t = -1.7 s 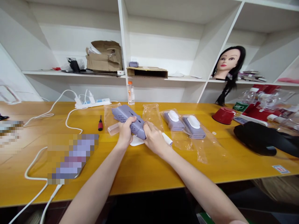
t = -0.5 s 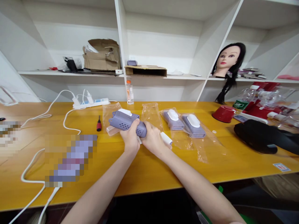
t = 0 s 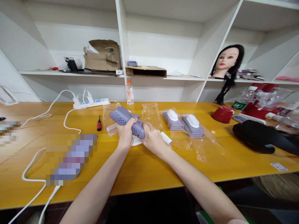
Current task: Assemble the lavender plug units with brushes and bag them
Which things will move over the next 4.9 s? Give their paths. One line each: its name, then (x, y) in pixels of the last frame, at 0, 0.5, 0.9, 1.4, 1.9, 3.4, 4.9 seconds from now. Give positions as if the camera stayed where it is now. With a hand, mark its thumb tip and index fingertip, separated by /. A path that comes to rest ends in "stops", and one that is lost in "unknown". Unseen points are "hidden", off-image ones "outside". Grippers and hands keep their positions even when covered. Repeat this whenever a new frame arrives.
right hand: (144, 134)/(141, 127) (145, 134)/(142, 126) (145, 135)/(142, 128) (145, 135)/(143, 127) (146, 133)/(143, 124) (145, 135)/(142, 132) (134, 138)/(142, 123)

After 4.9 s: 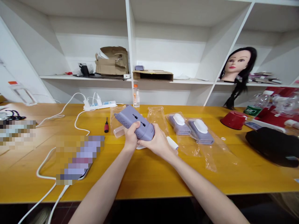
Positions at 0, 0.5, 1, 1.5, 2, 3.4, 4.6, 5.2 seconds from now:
lavender perforated housing: (133, 121) (134, 121) (142, 118) (143, 122) (137, 123) (130, 132) (120, 159) (123, 147)
lavender plug end cap: (148, 133) (149, 132) (153, 133) (156, 132) (146, 135) (164, 127) (159, 131) (159, 134)
left hand: (139, 121)/(140, 118) (139, 121)/(140, 118) (144, 120)/(142, 118) (144, 120)/(140, 113) (139, 121)/(141, 117) (140, 126)/(130, 117) (133, 150)/(127, 139) (140, 128)/(139, 124)
right hand: (140, 142)/(149, 127) (140, 141)/(149, 122) (158, 122)/(146, 137) (148, 136)/(149, 126) (139, 147)/(147, 131) (160, 132)/(160, 124) (155, 131)/(157, 130) (161, 133)/(162, 126)

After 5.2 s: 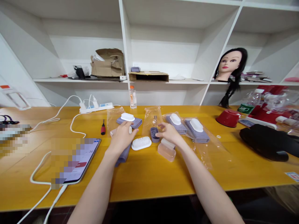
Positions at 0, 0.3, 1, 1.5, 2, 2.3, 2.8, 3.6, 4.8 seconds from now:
lavender perforated housing: (122, 152) (122, 152) (122, 152) (122, 152) (122, 152) (124, 138) (148, 126) (144, 129) (144, 129)
lavender plug end cap: (155, 134) (155, 134) (155, 134) (155, 134) (154, 134) (153, 132) (161, 128) stops
left hand: (136, 129)/(135, 125) (151, 140)/(154, 136) (170, 158)/(178, 149) (154, 139)/(158, 137) (129, 152)/(129, 133) (129, 140)/(131, 127) (149, 131)/(155, 119) (169, 149)/(168, 141) (171, 153)/(172, 147)
right hand: (157, 133)/(158, 126) (185, 122)/(185, 119) (180, 145)/(176, 131) (182, 143)/(179, 142) (154, 140)/(158, 136) (154, 136)/(157, 136) (162, 131)/(164, 128) (186, 143)/(183, 144) (175, 131)/(183, 121)

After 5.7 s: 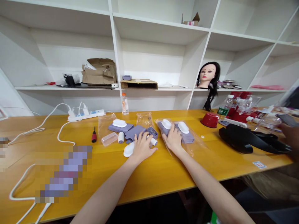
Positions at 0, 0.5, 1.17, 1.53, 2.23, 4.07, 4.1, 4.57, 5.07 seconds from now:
lavender unit with white brush: (167, 128) (167, 136) (169, 153) (187, 148) (201, 152) (136, 137) (136, 137) (142, 131) (147, 130)
clear plastic bag: (169, 136) (164, 136) (153, 135) (166, 121) (164, 126) (151, 122) stops
clear plastic cap: hidden hidden (148, 136) (172, 131) (178, 135) (115, 133) (115, 133) (119, 137) (118, 143)
small white roller: hidden hidden (152, 139) (175, 132) (181, 134) hidden hidden (124, 125) (130, 124)
left hand: (155, 148)/(154, 137) (150, 130)/(152, 130) (127, 114)/(131, 114) (155, 101)/(145, 97) (169, 126)/(172, 129) (121, 128)/(125, 126) (121, 128)/(125, 126) (117, 127)/(121, 128) (122, 137)/(122, 136)

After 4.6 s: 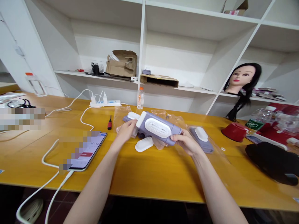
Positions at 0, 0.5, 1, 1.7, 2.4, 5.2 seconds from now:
lavender unit with white brush: (158, 129) (164, 130) (156, 137) (151, 164) (147, 170) (145, 152)
clear plastic cap: (134, 131) (133, 137) (130, 138) (127, 140) stops
small white roller: (141, 119) (147, 120) (155, 130) (170, 147) (165, 152) (169, 152)
left hand: (134, 120)/(136, 123) (137, 131)/(136, 131) (138, 123)/(138, 132) (154, 144)/(154, 149) (160, 146)/(157, 154) (147, 128)/(151, 137)
right hand: (171, 137)/(168, 131) (176, 138)/(171, 131) (169, 143)/(164, 134) (169, 136)/(165, 141) (158, 144)/(161, 150) (162, 141)/(162, 133)

